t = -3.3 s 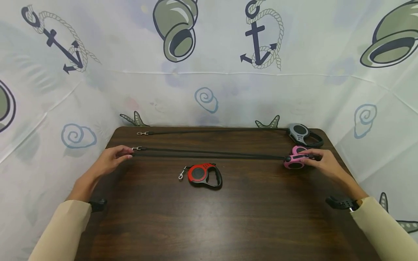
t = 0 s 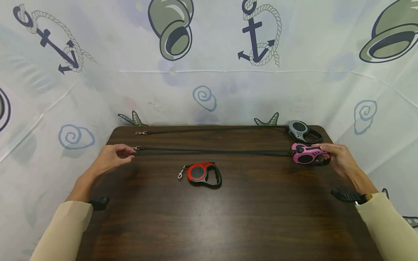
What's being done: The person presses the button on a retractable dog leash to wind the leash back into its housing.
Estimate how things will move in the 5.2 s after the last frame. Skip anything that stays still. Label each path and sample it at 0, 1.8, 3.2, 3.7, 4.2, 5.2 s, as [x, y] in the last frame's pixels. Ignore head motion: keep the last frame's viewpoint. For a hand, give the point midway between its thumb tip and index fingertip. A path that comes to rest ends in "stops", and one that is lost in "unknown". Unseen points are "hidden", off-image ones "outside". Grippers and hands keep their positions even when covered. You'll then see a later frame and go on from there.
pink retractable dog leash: [307, 157] [304, 157] [296, 157] [292, 157] [289, 157] [280, 159]
left hand: [129, 155] [129, 154] [136, 154] [137, 154] [139, 153] [146, 152]
right hand: [311, 145] [308, 144] [296, 147] [292, 148] [289, 149] [280, 151]

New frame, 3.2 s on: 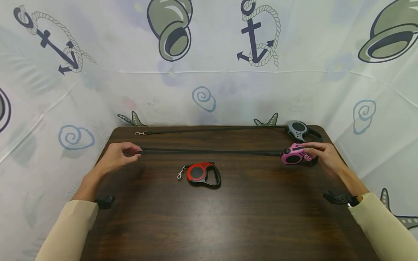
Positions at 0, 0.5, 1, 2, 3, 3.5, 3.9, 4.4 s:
pink retractable dog leash: [295, 157] [291, 157] [289, 157] [280, 159] [272, 159] [267, 159] [263, 160] [259, 161]
left hand: [136, 154] [137, 154] [139, 153] [145, 153] [152, 154] [155, 155] [158, 155] [162, 155]
right hand: [296, 147] [291, 148] [288, 149] [280, 151] [273, 152] [268, 152] [264, 152] [259, 154]

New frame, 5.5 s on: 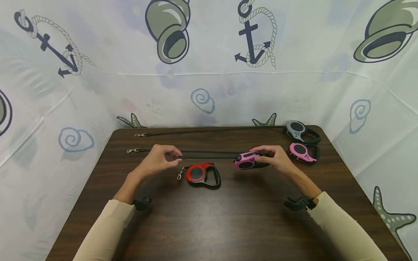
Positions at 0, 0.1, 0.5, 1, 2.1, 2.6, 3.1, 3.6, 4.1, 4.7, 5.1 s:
pink retractable dog leash: [248, 161] [247, 161] [244, 161] [239, 162] [232, 164] [230, 164] [229, 163] [231, 162] [235, 165] [243, 168] [245, 172]
left hand: [175, 159] [176, 160] [180, 161] [185, 161] [199, 163] [204, 163] [208, 164] [211, 161] [218, 162] [227, 166] [229, 169]
right hand: [248, 154] [247, 154] [243, 154] [238, 155] [231, 156] [230, 156] [229, 156] [231, 155] [236, 157] [245, 160] [246, 162]

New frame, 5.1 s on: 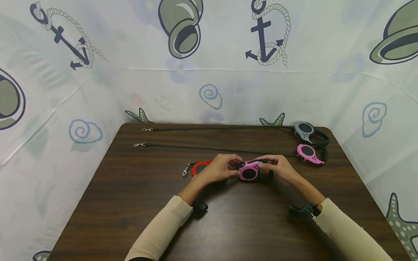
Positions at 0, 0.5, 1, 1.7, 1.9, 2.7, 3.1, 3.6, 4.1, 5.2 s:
left hand: [236, 167] [238, 167] [237, 168] [236, 171] [236, 170] [219, 161] [203, 156] [180, 153] [163, 149] [147, 145]
right hand: [252, 162] [251, 163] [251, 164] [250, 166] [251, 166] [264, 162] [274, 161] [292, 159] [300, 159] [306, 160]

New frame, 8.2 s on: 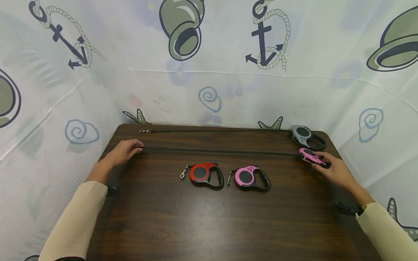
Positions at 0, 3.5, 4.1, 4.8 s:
pink retractable dog leash: [312, 157] [326, 160] [324, 160] [318, 159]

